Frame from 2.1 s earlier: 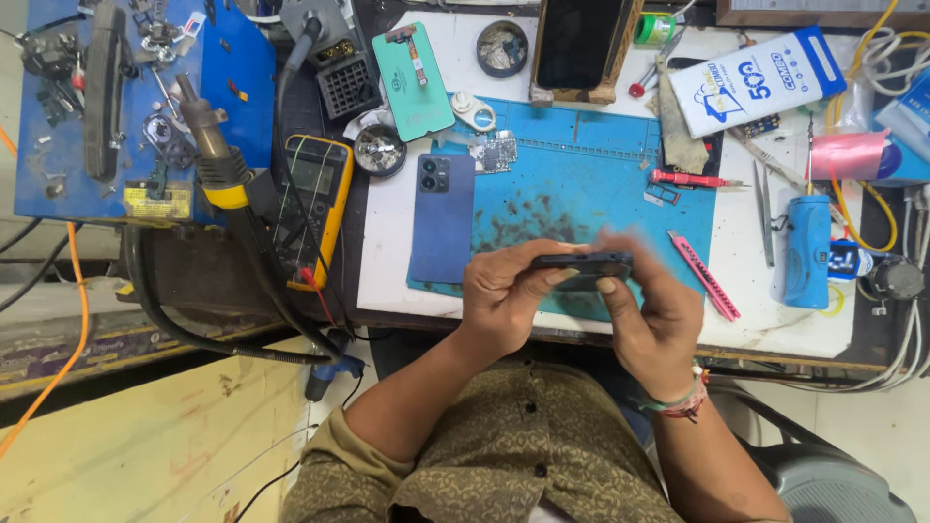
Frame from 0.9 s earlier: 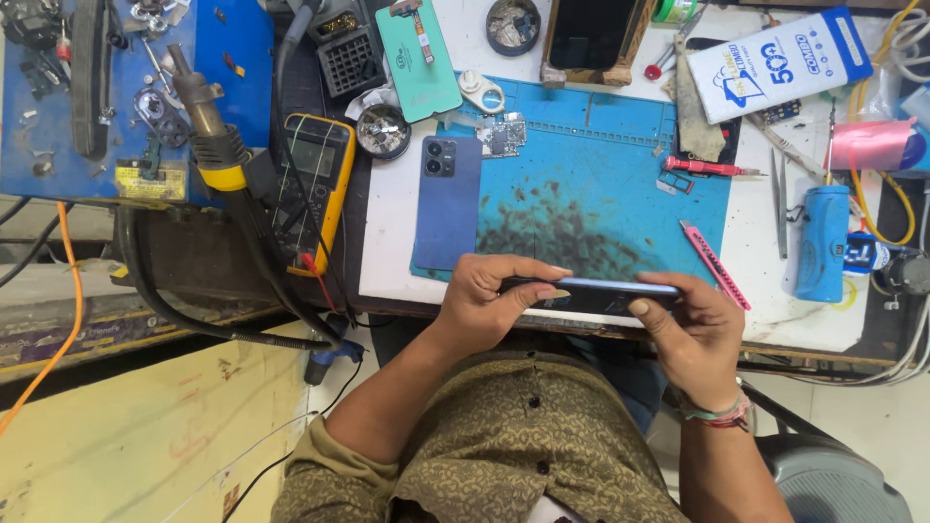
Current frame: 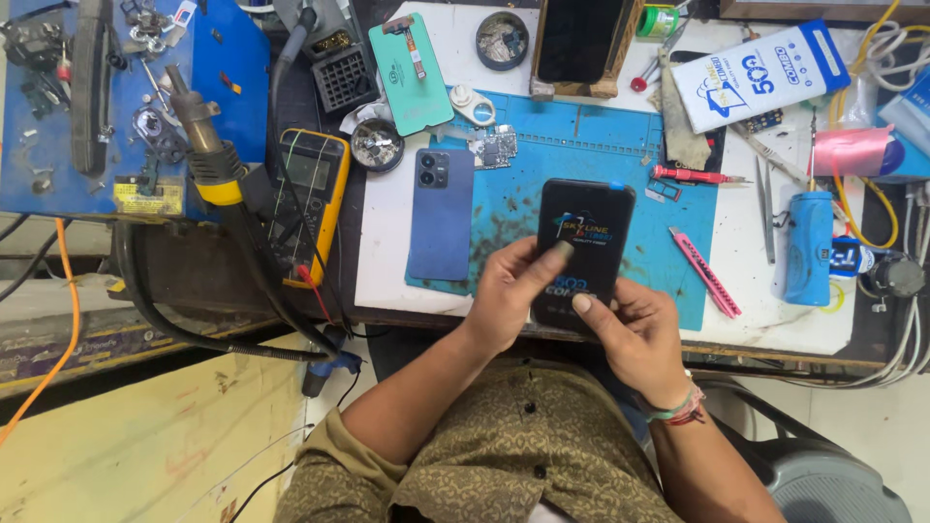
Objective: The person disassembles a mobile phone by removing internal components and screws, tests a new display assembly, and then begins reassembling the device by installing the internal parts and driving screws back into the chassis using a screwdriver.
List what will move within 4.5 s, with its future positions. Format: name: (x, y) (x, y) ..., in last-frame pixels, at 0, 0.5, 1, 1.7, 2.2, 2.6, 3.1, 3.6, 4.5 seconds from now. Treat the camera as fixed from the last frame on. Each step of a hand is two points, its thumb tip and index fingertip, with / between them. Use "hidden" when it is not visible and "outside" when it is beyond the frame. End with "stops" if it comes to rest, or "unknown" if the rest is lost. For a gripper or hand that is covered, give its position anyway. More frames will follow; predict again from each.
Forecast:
black smartphone with open back: (580, 256) (547, 266) (549, 261) (558, 266) (563, 264) (562, 264) (568, 267) (563, 264) (561, 260)
left hand: (548, 253)/(581, 245) (490, 207)/(583, 230) (490, 205)/(582, 248) (507, 211)/(592, 244) (513, 211)/(590, 233) (511, 209)/(597, 240) (522, 213)/(600, 235) (511, 211)/(596, 239) (504, 211)/(587, 229)
right hand: (580, 303)/(571, 288) (570, 311)/(557, 301) (577, 342)/(609, 290) (579, 338)/(617, 261) (552, 359)/(569, 289) (575, 338)/(616, 267) (578, 324)/(618, 249) (582, 334)/(613, 270) (547, 327)/(603, 267)

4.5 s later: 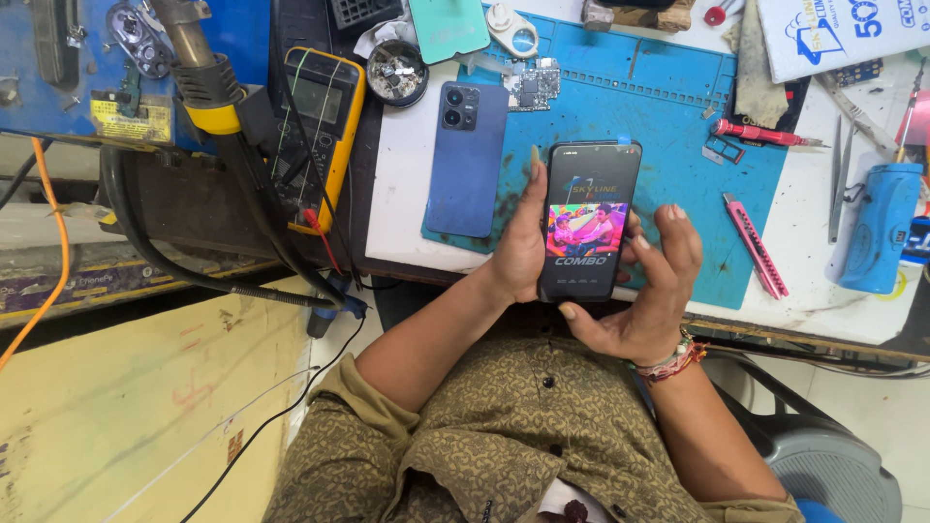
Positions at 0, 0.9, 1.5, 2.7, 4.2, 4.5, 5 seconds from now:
right hand: (565, 297)/(639, 236) (576, 292)/(654, 229) (614, 291)/(658, 253) (589, 313)/(633, 251) (619, 310)/(629, 262) (621, 308)/(628, 261) (624, 304)/(630, 262)

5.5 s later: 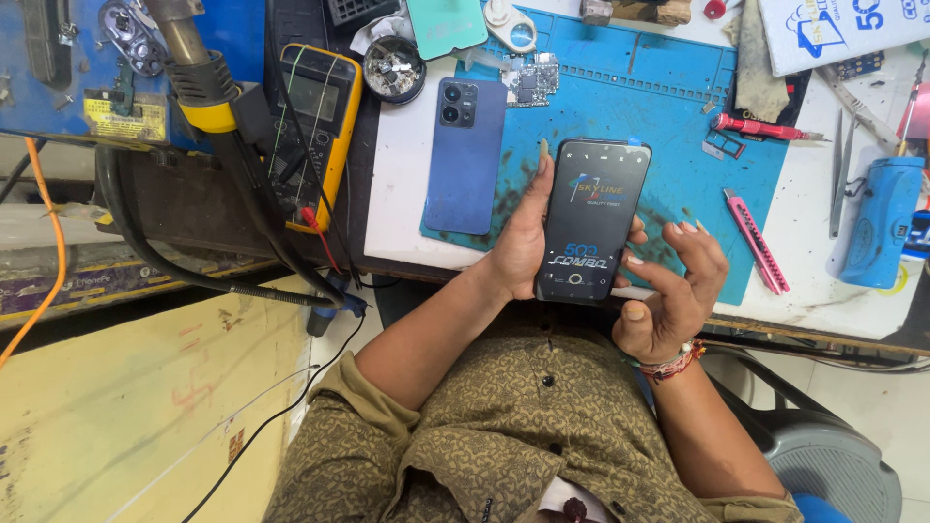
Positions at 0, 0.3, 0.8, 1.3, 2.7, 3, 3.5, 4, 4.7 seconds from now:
black smartphone with open back: (593, 222) (593, 222) (593, 222) (594, 223) (497, 119) (517, 112) (533, 115) (568, 152) (567, 173)
left hand: (538, 156)/(633, 186) (539, 156)/(632, 186) (537, 156)/(633, 187) (541, 159)/(631, 190) (385, 86)/(551, 99) (398, 74)/(568, 76) (411, 63)/(586, 79) (481, 100)/(612, 127) (493, 122)/(606, 140)
right hand: (630, 301)/(632, 259) (630, 300)/(632, 258) (630, 301)/(632, 259) (630, 301)/(632, 260) (643, 309)/(642, 262) (640, 301)/(639, 260) (635, 296)/(636, 257) (566, 322)/(607, 262) (579, 308)/(610, 256)

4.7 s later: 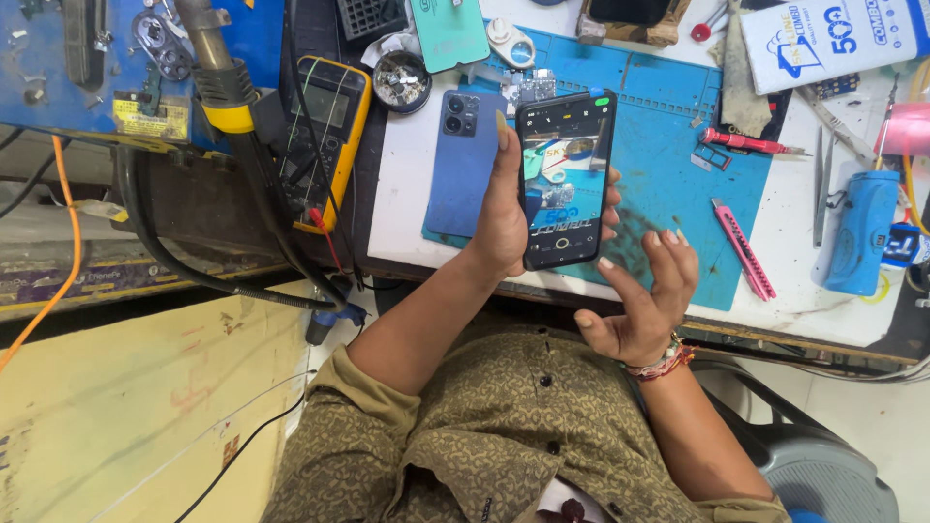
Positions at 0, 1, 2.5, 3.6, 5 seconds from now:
black smartphone with open back: (564, 182) (592, 224) (580, 230) (594, 228) (595, 223)
left hand: (496, 133)/(600, 152) (542, 161)/(626, 197) (596, 238)/(625, 227) (548, 271)/(543, 239) (543, 222)/(526, 171)
right hand: (575, 312)/(605, 262) (570, 321)/(598, 263) (643, 290)/(674, 253) (702, 231)/(716, 220) (631, 260)/(636, 253)

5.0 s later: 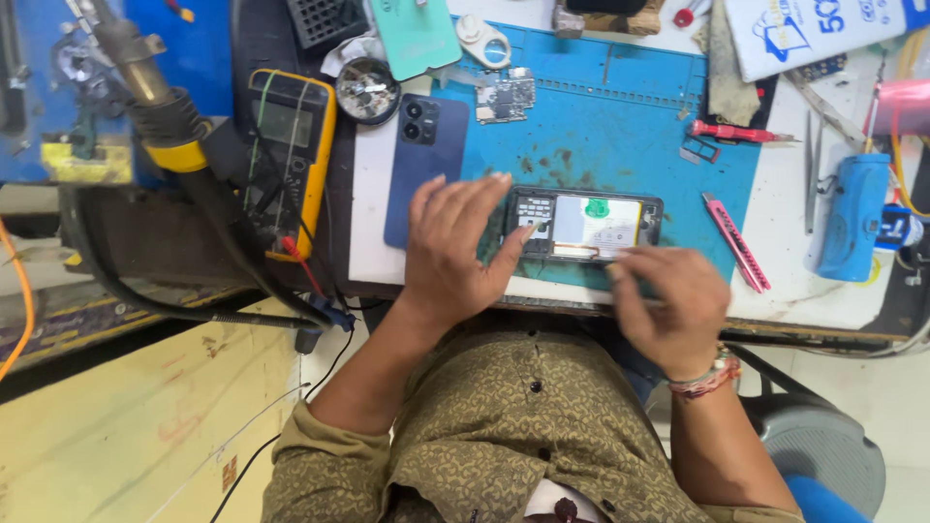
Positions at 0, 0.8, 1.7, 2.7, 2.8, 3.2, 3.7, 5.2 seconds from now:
red precision screwdriver: (737, 134) (732, 127) hidden (593, 77) (589, 75) (591, 83) (581, 94) (560, 92)
left hand: (524, 230)/(503, 177) (527, 247)/(518, 207) (529, 252)/(523, 220) (530, 255)/(525, 226) stops
right hand: (619, 262)/(625, 256) (752, 149)/(752, 138) (621, 10)/outside (583, 62)/(588, 52) (584, 65)/(589, 50) (581, 67)/(588, 55) (563, 78)/(577, 61) (547, 77)/(561, 55)

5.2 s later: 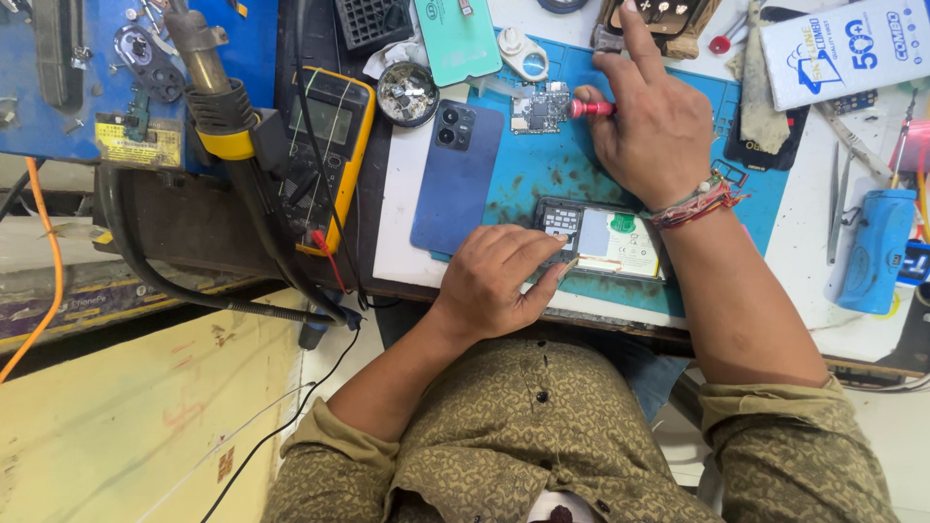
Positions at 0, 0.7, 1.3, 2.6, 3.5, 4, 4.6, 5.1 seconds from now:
red precision screwdriver: (602, 109) (632, 94) (662, 37) (655, 29) (630, 95) (625, 111) (631, 161) (633, 217)
left hand: (560, 268)/(559, 241) (560, 267)/(560, 238) (559, 266)/(558, 240) (559, 266)/(558, 242) (559, 260)/(556, 231) (556, 254)/(553, 226) (549, 247)/(541, 211) (553, 252)/(550, 236)
right hand: (589, 94)/(604, 74) (622, 66)/(626, 67) (671, 13)/(668, 9) outside/(664, 4) (607, 112)/(614, 96) (605, 117)/(643, 78) (613, 170)/(661, 125) (622, 222)/(678, 185)

